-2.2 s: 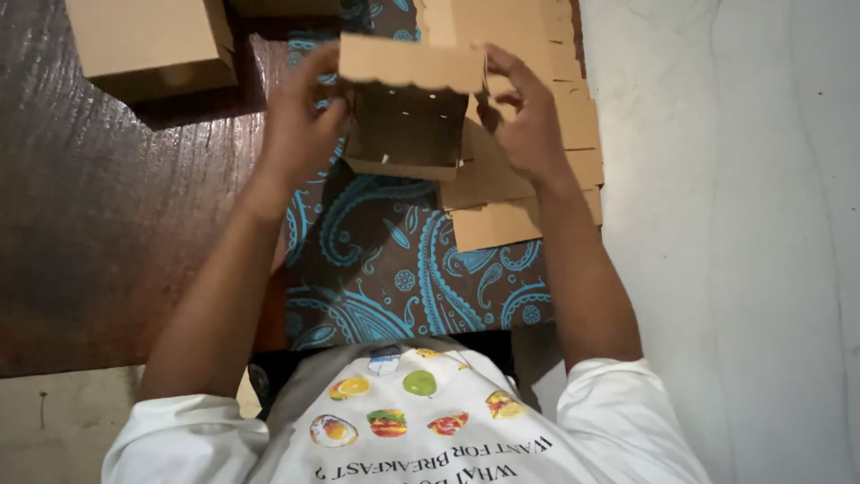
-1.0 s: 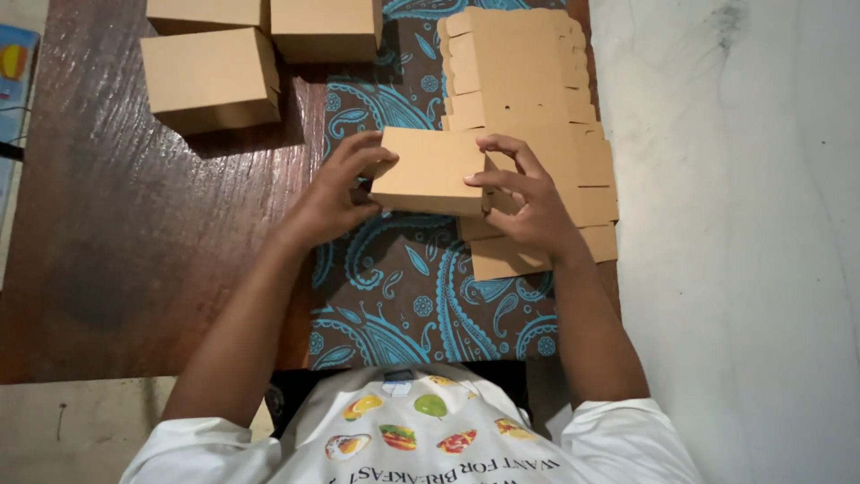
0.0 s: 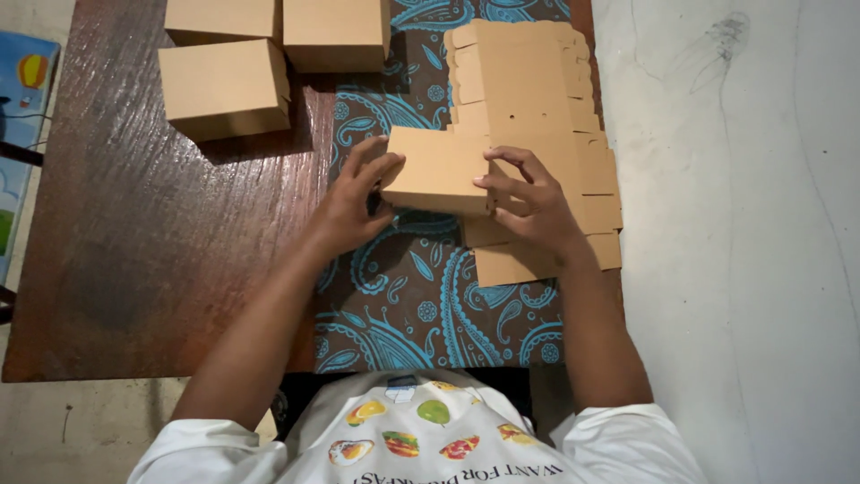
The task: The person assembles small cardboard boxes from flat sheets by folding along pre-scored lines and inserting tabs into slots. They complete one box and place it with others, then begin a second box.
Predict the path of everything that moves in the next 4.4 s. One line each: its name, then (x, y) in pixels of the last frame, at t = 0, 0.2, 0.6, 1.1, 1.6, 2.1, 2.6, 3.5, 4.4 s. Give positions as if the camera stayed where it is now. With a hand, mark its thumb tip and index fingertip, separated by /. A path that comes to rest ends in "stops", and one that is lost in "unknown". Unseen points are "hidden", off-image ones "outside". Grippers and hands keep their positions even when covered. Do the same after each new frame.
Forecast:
small brown cardboard box: (437, 171) (435, 162) (434, 159) (435, 158) (437, 157) (436, 159) (435, 156) (431, 149) (430, 149)
left hand: (386, 210)/(402, 160) (384, 203)/(399, 151) (383, 201)/(397, 149) (383, 197)/(398, 147) (384, 195)/(399, 148) (385, 197)/(400, 147) (386, 195)/(397, 145) (385, 195)/(392, 141) (382, 194)/(389, 141)
right hand: (490, 209)/(478, 183) (488, 201)/(474, 176) (487, 192)/(479, 166) (491, 194)/(479, 169) (487, 198)/(480, 175) (491, 194)/(480, 171) (492, 192)/(479, 167) (489, 189)/(478, 158) (484, 191)/(481, 155)

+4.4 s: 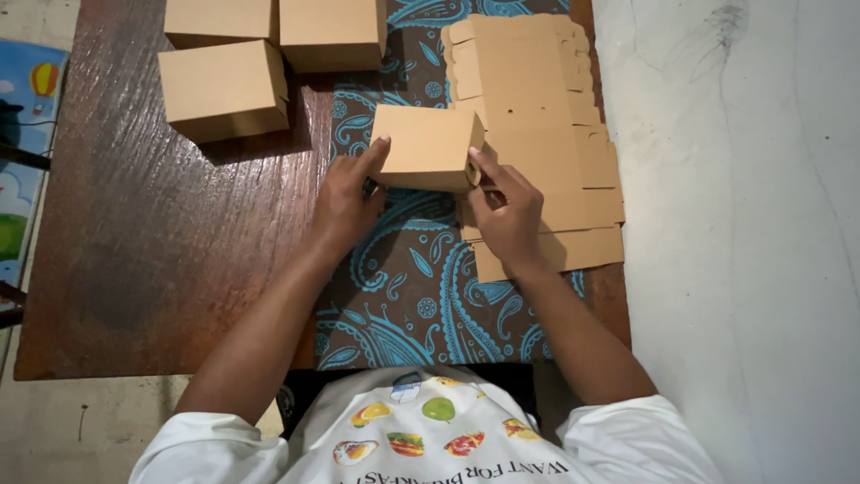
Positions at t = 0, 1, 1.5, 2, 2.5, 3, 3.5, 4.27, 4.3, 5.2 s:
small brown cardboard box: (425, 147) (425, 145) (425, 144) (424, 149) (406, 140) (337, 93) (337, 93) (332, 82) (332, 82) (322, 81)
left hand: (379, 193)/(383, 140) (380, 185)/(389, 143) (391, 194)/(390, 139) (397, 183)/(389, 144) (412, 180)/(425, 157) (342, 127)/(361, 100) (353, 119)/(323, 46) (342, 116)/(321, 46) stops
right hand: (479, 188)/(474, 152) (489, 184)/(471, 147) (462, 205)/(467, 164) (459, 187)/(471, 151) (452, 190)/(451, 165) (478, 174)/(480, 153) (469, 186)/(475, 154) (472, 184)/(474, 149) (472, 184)/(474, 150) (550, 143)/(549, 125)

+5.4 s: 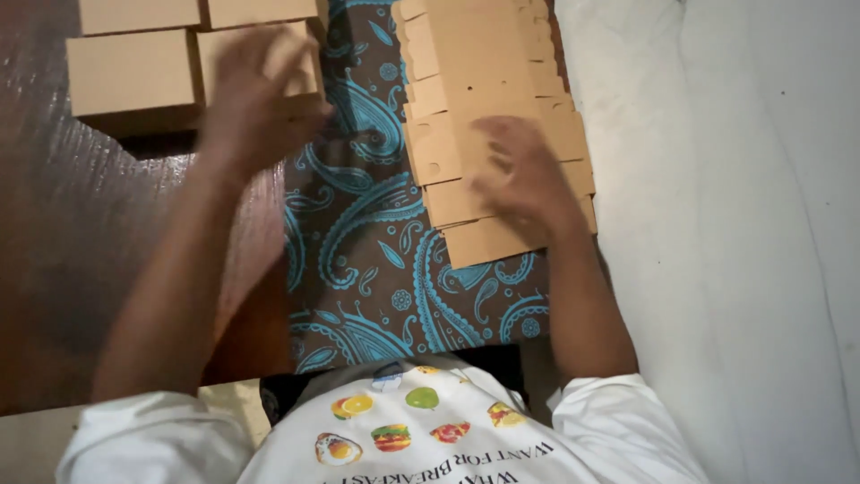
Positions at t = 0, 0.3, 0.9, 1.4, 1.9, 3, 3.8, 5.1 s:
die-cut cardboard box sheet: (490, 102) (490, 102) (490, 102) (490, 102) (490, 102) (580, 65) (412, 183) (415, 186)
left hand: (325, 110)/(313, 42) (382, 188)/(386, 174) (377, 176)/(379, 171) (374, 176)/(375, 171) (442, 242)/(451, 214) (373, 201)/(404, 153) (352, 177)/(330, 128) (455, 123)/(455, 66)
right hand: (475, 180)/(471, 123) (469, 241)/(435, 189) (466, 281)/(418, 213) (462, 225)/(438, 194) (485, 202)/(460, 176) (720, 97)/(803, 20) (526, 231)/(533, 229) (451, 92)/(450, 69)

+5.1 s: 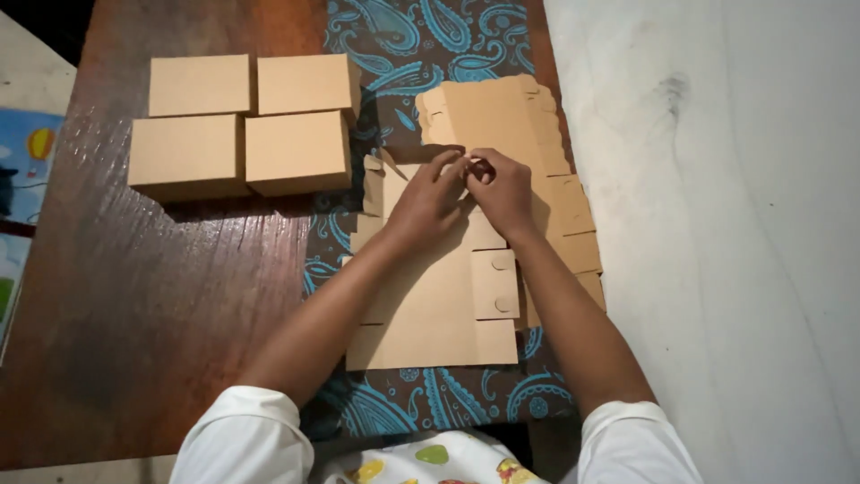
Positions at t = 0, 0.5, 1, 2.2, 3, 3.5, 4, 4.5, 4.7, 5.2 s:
die-cut cardboard box sheet: (430, 255) (427, 255) (427, 256) (427, 257) (455, 273) stops
left hand: (471, 204)/(473, 156) (458, 208)/(467, 160) (461, 211)/(472, 157) (455, 204)/(459, 168) (390, 175)/(377, 166) (390, 172)/(382, 165) (395, 174)/(385, 164) stops
right hand: (468, 173)/(468, 154) (476, 172)/(472, 158) (472, 162)/(480, 145) (475, 170)/(473, 152) (444, 184)/(441, 162) (396, 180)/(400, 172) (407, 182)/(403, 171) (405, 182)/(407, 166) (404, 182)/(406, 168) (411, 179)/(410, 169)

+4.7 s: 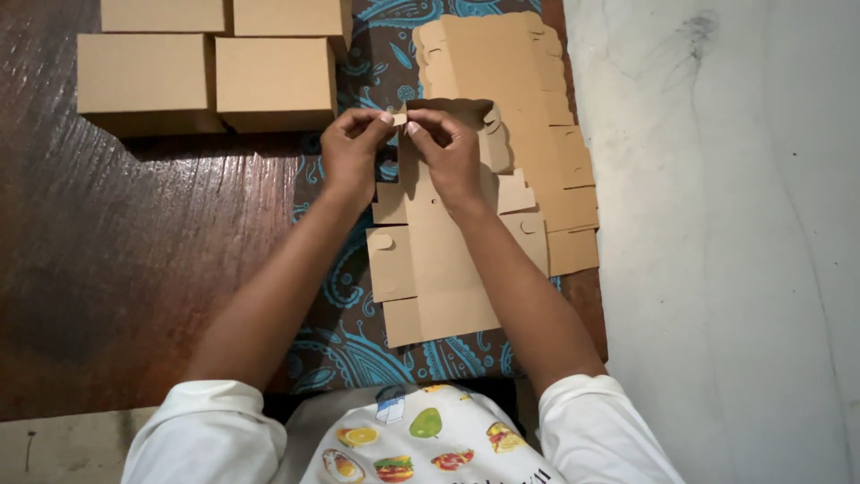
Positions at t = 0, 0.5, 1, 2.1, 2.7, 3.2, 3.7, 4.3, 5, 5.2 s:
die-cut cardboard box sheet: (454, 222) (454, 222) (454, 222) (454, 224) (432, 200) (422, 200) stops
left hand: (392, 115)/(385, 110) (398, 111)/(390, 107) (399, 113)/(392, 108) (410, 131)/(402, 120) (384, 100)/(387, 98) (459, 263)/(460, 205) (458, 260)/(479, 186) (470, 249)/(482, 199) stops
right hand: (405, 124)/(407, 109) (412, 121)/(412, 111) (410, 123)/(417, 105) (417, 121)/(424, 111) (542, 146)/(540, 135) (479, 173)/(483, 158) (477, 194)/(479, 185) (479, 208)/(490, 187) (479, 204)/(483, 179) (478, 197)/(485, 166)

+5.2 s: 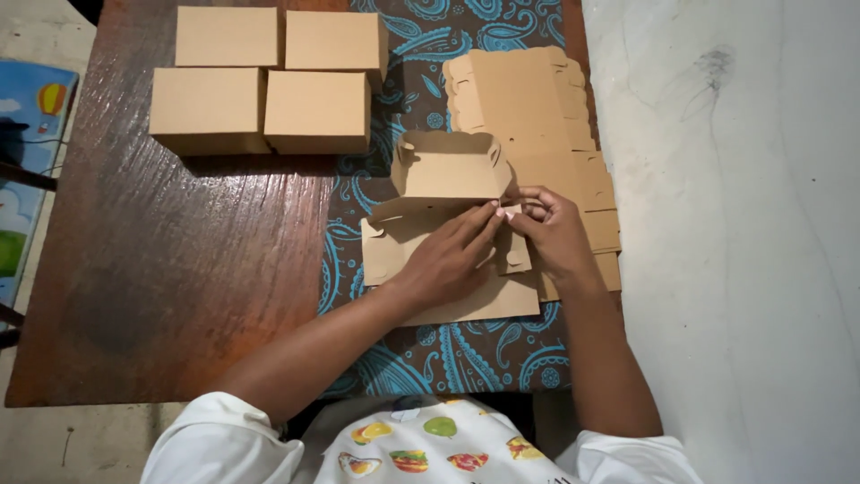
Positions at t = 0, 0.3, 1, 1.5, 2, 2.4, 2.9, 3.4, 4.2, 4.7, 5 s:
die-cut cardboard box sheet: (449, 223) (449, 222) (448, 225) (443, 227) (443, 228) (443, 226) (469, 201) (475, 207) (471, 212) stops
left hand: (491, 263)/(504, 216) (492, 270)/(503, 215) (493, 271)/(506, 215) (492, 275)/(509, 228) (497, 269)/(500, 211) (485, 264)/(494, 230) (401, 202)/(390, 176) (404, 208)/(417, 195) (421, 209)/(414, 186) (414, 203)/(411, 191) (415, 207)/(410, 193)
right hand: (500, 216)/(507, 187) (499, 217)/(507, 191) (498, 218)/(506, 194) (509, 213)/(514, 194) (502, 213)/(510, 199) (500, 219)/(501, 207) (532, 201)/(533, 187) (416, 217)/(432, 172) (436, 207)/(434, 189) (434, 211)/(433, 194) (429, 211)/(429, 194)

